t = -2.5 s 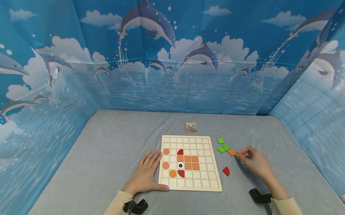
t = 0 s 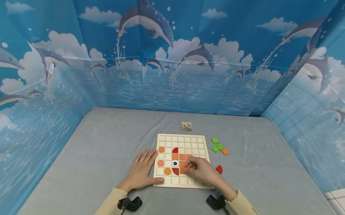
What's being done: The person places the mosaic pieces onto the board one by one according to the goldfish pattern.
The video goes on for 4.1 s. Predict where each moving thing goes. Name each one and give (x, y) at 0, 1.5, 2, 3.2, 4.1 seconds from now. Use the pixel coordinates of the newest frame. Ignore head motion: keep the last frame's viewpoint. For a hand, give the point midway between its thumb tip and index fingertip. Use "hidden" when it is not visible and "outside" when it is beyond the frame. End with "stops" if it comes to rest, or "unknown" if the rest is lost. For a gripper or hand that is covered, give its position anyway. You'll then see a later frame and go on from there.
right hand: (190, 169) (189, 173) (190, 174) (227, 149) (231, 153)

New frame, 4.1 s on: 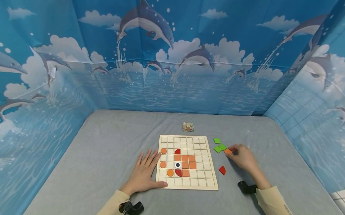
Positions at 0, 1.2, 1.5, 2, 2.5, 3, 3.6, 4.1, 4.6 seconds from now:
orange square tile: (228, 151) (222, 157) (210, 162) (198, 170) (195, 172) stops
right hand: (233, 153) (228, 158) (217, 163) (205, 169) (201, 171) (199, 172) stops

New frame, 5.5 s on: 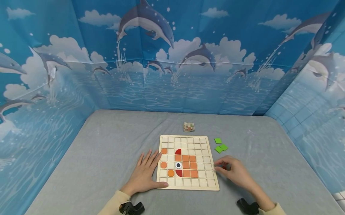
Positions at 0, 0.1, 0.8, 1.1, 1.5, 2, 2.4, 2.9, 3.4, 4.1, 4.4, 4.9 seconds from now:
red quarter-circle tile: hidden hidden (223, 169) (223, 169) (223, 170) (224, 171) (225, 173) (226, 174) (224, 173) (211, 172) (206, 173) (202, 173)
right hand: (219, 167) (221, 166) (224, 169) (224, 170) (226, 171) (227, 173) (229, 174) (230, 175) (230, 175) (215, 173) (211, 174) (208, 172)

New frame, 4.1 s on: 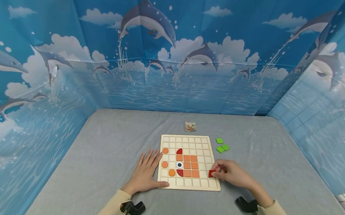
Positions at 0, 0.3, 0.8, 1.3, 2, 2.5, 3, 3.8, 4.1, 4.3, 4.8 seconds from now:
red quarter-circle tile: (212, 173) (207, 174) (204, 174) stops
right hand: (217, 174) (212, 175) (209, 173) (210, 172) (209, 174) (209, 174) (208, 174) (209, 174) (208, 173) (210, 167) (219, 148)

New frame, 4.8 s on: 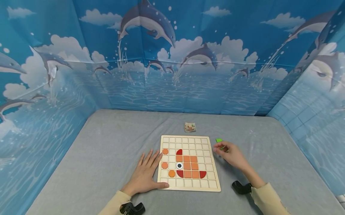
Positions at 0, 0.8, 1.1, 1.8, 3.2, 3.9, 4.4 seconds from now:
green square tile: (219, 140) (220, 141) (220, 141) (221, 141) (205, 143) (200, 146) (199, 146)
right hand: (219, 149) (224, 142) (223, 141) (225, 142) (212, 143) (206, 145) (205, 145)

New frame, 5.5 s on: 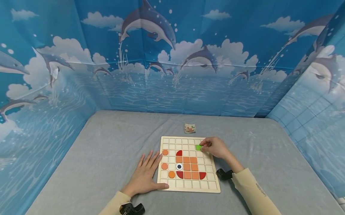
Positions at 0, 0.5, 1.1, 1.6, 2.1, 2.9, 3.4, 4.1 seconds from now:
right hand: (206, 147) (208, 147) (219, 151) (227, 151) (226, 152) (230, 151) (233, 152) (235, 155)

